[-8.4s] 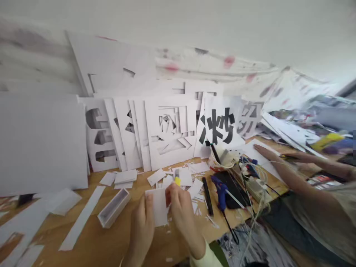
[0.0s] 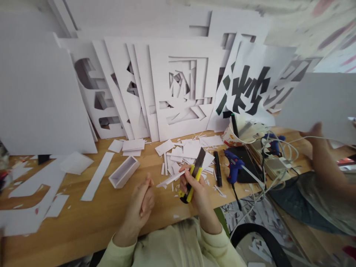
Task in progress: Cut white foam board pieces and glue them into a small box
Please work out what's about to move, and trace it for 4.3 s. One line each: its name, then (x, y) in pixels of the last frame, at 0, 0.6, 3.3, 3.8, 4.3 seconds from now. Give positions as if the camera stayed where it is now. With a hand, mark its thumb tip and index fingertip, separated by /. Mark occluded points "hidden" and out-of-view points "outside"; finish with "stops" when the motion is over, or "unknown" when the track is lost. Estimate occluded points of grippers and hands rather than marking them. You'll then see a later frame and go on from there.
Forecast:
yellow and black utility knife: (192, 178) (184, 183) hidden hidden (210, 215)
rectangular white foam board piece: (172, 179) (165, 195) hidden hidden (207, 237)
left hand: (149, 173)/(153, 186) (160, 177)/(159, 180) (161, 198)/(180, 191) unknown
right hand: (186, 170)/(181, 172) (181, 187)/(184, 190) unknown

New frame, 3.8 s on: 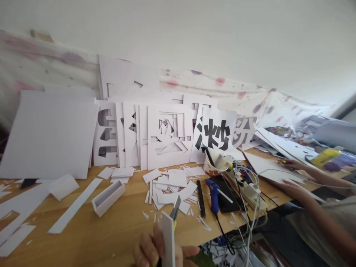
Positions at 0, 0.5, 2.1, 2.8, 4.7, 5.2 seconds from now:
yellow and black utility knife: hidden (184, 226) (175, 229) (167, 230) hidden (147, 213)
rectangular white foam board piece: hidden (181, 250) (163, 215) (144, 220) (126, 210) (123, 213)
small open white foam box: (108, 198) (108, 198) (108, 198) (108, 198) hidden (124, 219)

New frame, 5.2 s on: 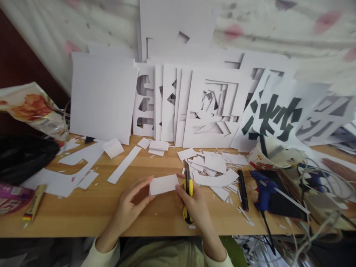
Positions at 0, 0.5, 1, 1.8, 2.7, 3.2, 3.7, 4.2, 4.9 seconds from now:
yellow and black utility knife: (188, 191) (187, 191) (188, 189) (187, 183) (187, 179) (187, 178) (187, 178) (188, 178) (205, 209)
rectangular white foam board piece: (164, 185) (164, 185) (166, 182) (164, 183) (166, 183) (166, 184) (166, 184) (168, 186) (191, 175)
small open white foam box: (163, 188) (164, 187) (165, 185) hidden (165, 184) (165, 184) (165, 184) (164, 180) (146, 170)
left hand: (151, 193)/(152, 178) (149, 192)/(151, 176) (152, 190)/(151, 174) (152, 191)/(151, 175) (151, 194)/(153, 174) (152, 194)/(152, 175) (154, 196)/(153, 175) (151, 193)/(153, 168) (148, 181)/(138, 166)
right hand: (176, 182)/(176, 175) (172, 187)/(176, 176) (173, 185)/(176, 175) (172, 187)/(176, 175) (173, 187)/(175, 176) (173, 188)/(175, 176) (173, 188)/(175, 177) (173, 188)/(177, 180) (203, 184)/(201, 196)

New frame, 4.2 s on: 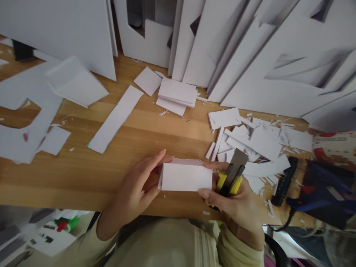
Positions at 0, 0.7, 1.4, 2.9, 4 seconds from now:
yellow and black utility knife: (229, 180) outside outside outside outside
rectangular white foam board piece: (187, 177) (260, 212) outside outside (196, 225)
small open white foam box: (182, 172) (149, 147) stops
left hand: (159, 178)/(166, 150) (156, 184)/(132, 156) outside/(218, 232) outside/(215, 248) (203, 229)/(198, 212)
right hand: (197, 188)/(202, 169) outside/(252, 231) outside/(238, 219) outside outside/(258, 244)

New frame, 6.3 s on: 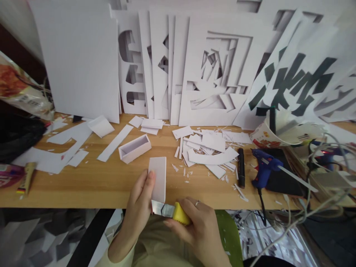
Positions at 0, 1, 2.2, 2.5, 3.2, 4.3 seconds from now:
yellow and black utility knife: (174, 212) (166, 221) (166, 226) (173, 225) (192, 194) (178, 213)
rectangular white foam board piece: (157, 180) (147, 189) (150, 194) (156, 192) (154, 204) (154, 200)
left hand: (154, 170)/(157, 181) (143, 178)/(145, 182) (145, 182)/(148, 190) (151, 181)/(149, 182) (150, 184)/(153, 187) (150, 187)/(155, 191)
right hand: (163, 221)/(175, 213) (155, 237)/(167, 216) (157, 244)/(170, 221) (160, 240)/(172, 221) (179, 206)/(188, 197) (170, 227)/(180, 208)

